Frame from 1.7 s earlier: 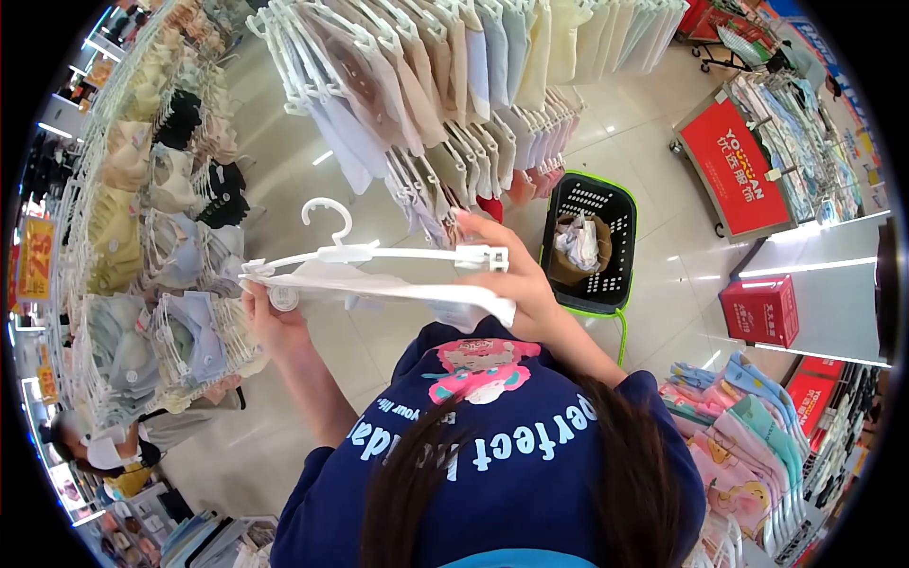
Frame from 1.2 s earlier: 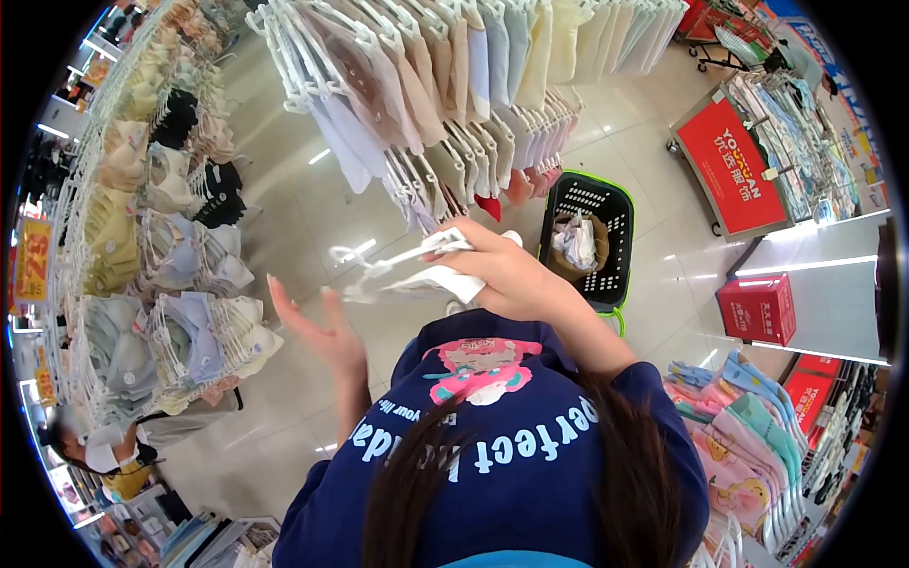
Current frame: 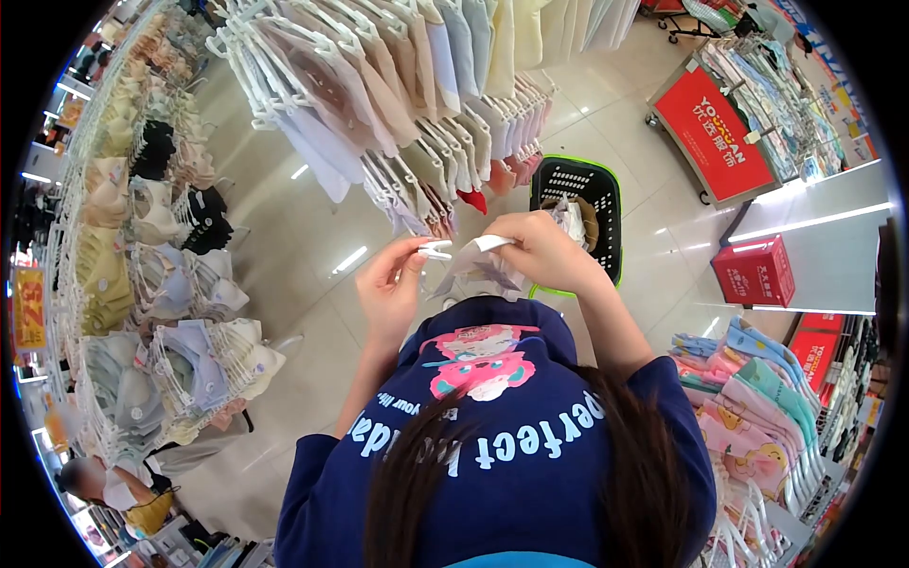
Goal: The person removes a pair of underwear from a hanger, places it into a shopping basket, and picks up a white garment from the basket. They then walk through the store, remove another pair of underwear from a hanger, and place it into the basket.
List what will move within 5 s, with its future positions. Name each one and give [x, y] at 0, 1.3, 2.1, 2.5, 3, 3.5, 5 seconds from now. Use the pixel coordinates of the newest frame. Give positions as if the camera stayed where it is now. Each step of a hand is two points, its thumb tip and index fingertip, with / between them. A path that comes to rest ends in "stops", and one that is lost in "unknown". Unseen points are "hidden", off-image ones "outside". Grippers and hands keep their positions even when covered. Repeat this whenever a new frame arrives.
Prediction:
white underwear on a white clip hanger: [476, 270] [455, 268] [537, 160] [549, 182] [547, 192] [670, 234] [624, 244]
left hand: [420, 254]/[423, 239] [562, 299]/[575, 287] unknown
right hand: [500, 248]/[485, 243] [493, 274]/[498, 279] [695, 54]/[660, 84] [650, 68]/[652, 101] [633, 94]/[629, 97] [708, 105]/[715, 110] [639, 242]/[642, 244]

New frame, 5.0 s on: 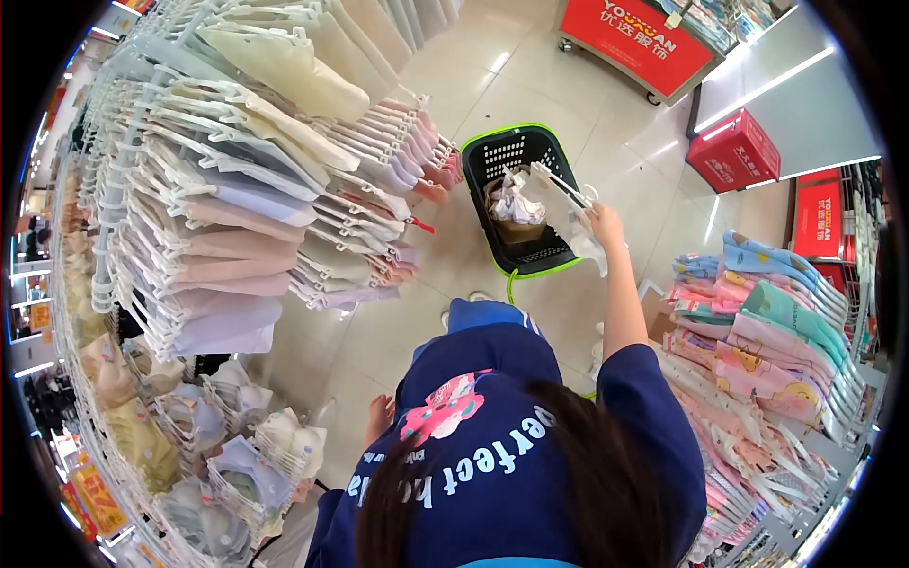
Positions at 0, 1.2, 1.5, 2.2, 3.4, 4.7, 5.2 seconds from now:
white underwear on a white clip hanger: [571, 220] [435, 249] [416, 252] [386, 273] [357, 293] hidden hidden
left hand: [382, 396]/[383, 394] [365, 256]/[341, 233] [367, 272]/[333, 249] [357, 275]/[336, 258] [325, 277]/[306, 265] [329, 293]/[302, 273] [361, 382]/[337, 366]
right hand: [586, 211]/[592, 210] [463, 223]/[473, 219] [428, 234]/[432, 229] [374, 259]/[383, 251] [357, 286]/[366, 283] [292, 245]/[286, 232] [484, 278]/[478, 254]

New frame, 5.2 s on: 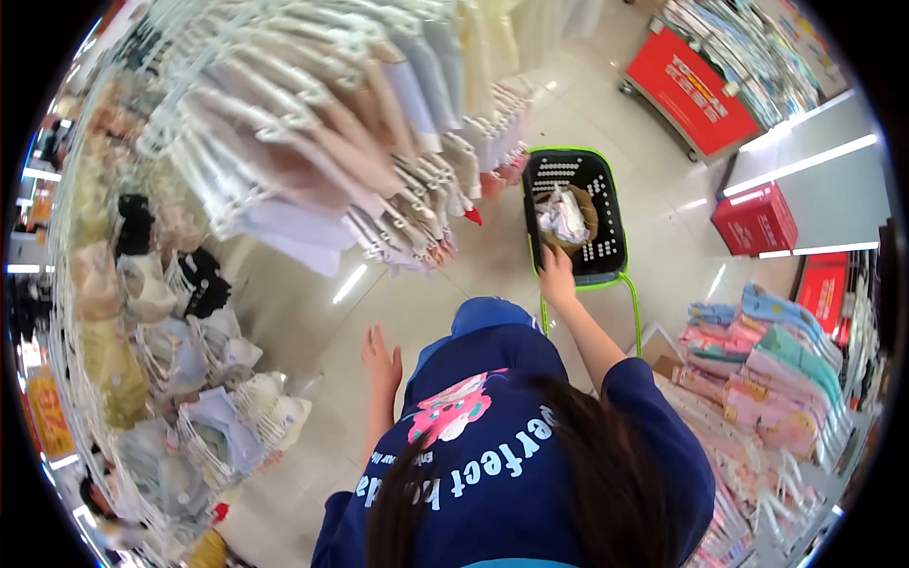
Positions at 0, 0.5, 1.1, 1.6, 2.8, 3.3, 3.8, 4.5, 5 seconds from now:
cream underwear with tags: hidden hidden hidden hidden [588, 200] [624, 184] [633, 232] [483, 326] [482, 325]
left hand: [396, 350]/[376, 326] [408, 421]/[394, 409] [416, 421]/[409, 409] [374, 443]/[371, 439] [441, 400]/[441, 405] [514, 282]/[510, 261] [599, 275]/[593, 227] [432, 304]/[461, 272] [437, 326]/[460, 317]
right hand: [546, 271]/[547, 246] [577, 393]/[577, 371] [565, 386]/[568, 372] [574, 281]/[583, 270] [594, 214]/[593, 212] [643, 208]/[639, 198] [695, 234]/[682, 204] [528, 358]/[520, 284] [481, 348]/[478, 308]

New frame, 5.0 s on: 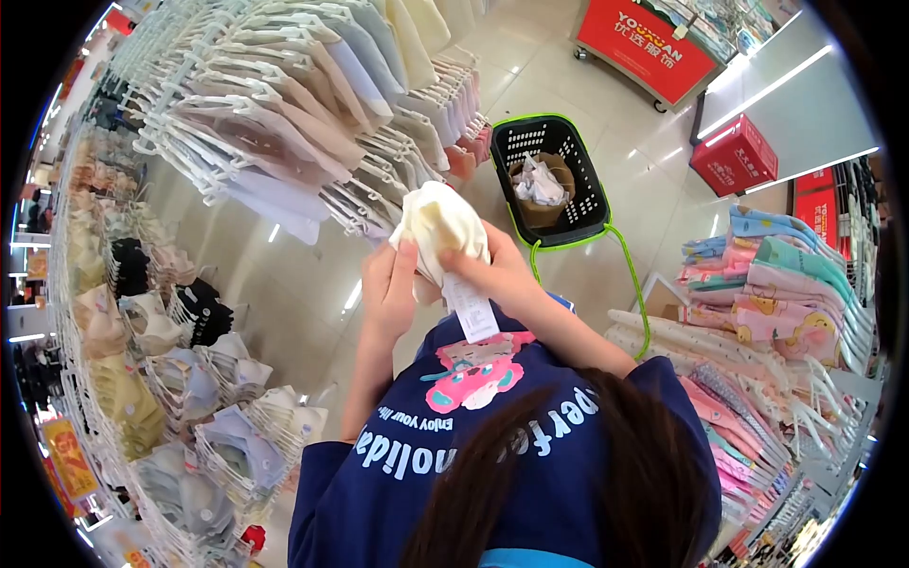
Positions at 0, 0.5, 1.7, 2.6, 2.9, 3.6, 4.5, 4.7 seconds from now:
cream underwear with tags: [443, 239] [368, 229] [441, 231] [466, 243] [451, 257] [467, 248] [261, 319] [227, 295]
black shopping basket with green handle: [550, 180] [550, 180] [550, 180] [550, 180] [550, 180] [547, 184] [533, 185] [542, 210]
left hand: [399, 241]/[424, 239] [270, 249]/[292, 216] [242, 255]/[268, 237] [431, 246]/[428, 229] [428, 254]/[438, 244] [428, 259]/[434, 251] [252, 328]/[251, 314] [214, 308]/[215, 293]
right hand: [444, 256]/[439, 227] [488, 229]/[480, 216] [560, 112]/[523, 116] [554, 231]/[549, 235] [564, 378]/[575, 355] [558, 383]/[564, 374] [558, 349]/[570, 349] [539, 336]/[556, 341]

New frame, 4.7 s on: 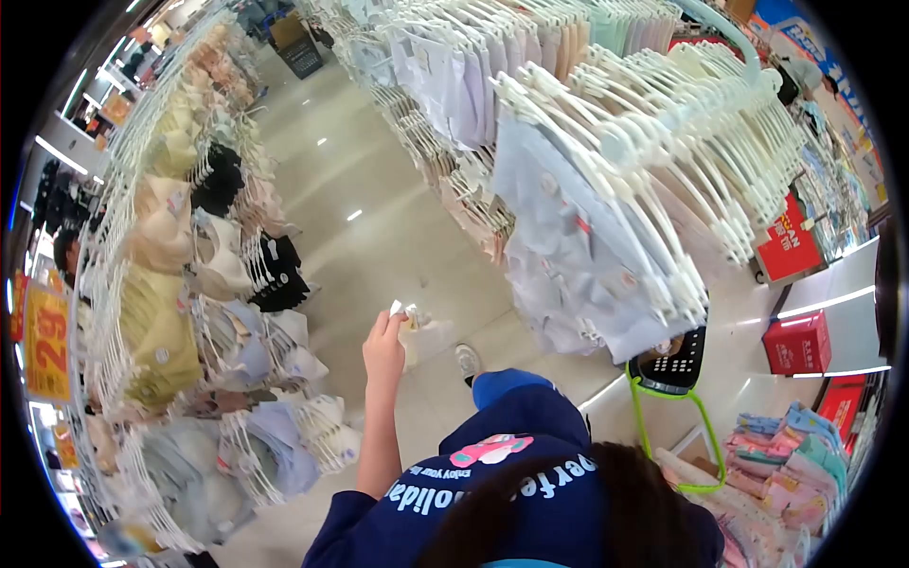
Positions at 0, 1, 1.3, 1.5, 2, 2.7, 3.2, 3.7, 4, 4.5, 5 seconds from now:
cream underwear with tags: [420, 332] [350, 214] [302, 200] [282, 206] [278, 153] [284, 94] [263, 75] [265, 68] [265, 51] [264, 46] [270, 29]
black shopping basket with green handle: [668, 355] [525, 355] [438, 343] [402, 326] [379, 259] [338, 168] [307, 135] [302, 109] [303, 87] [289, 62] [278, 52]
left hand: [390, 335]/[404, 320] [320, 233]/[335, 221] [286, 207]/[297, 195] [277, 199]/[287, 187] [265, 152]/[273, 140] [269, 95]/[277, 85] [259, 77]/[265, 69] [258, 69]/[263, 63] [258, 55]/[263, 49] [258, 46]/[263, 42] [264, 33]/[268, 29]
right hand: [647, 468]/[653, 474] [492, 439]/[491, 464] [424, 390]/[419, 412] [389, 360]/[389, 375] [381, 240]/[375, 247] [347, 153]/[345, 159] [321, 145]/[322, 148] [317, 119]/[317, 120] [316, 98]/[317, 99] [303, 73]/[302, 74] [286, 64]/[284, 64]

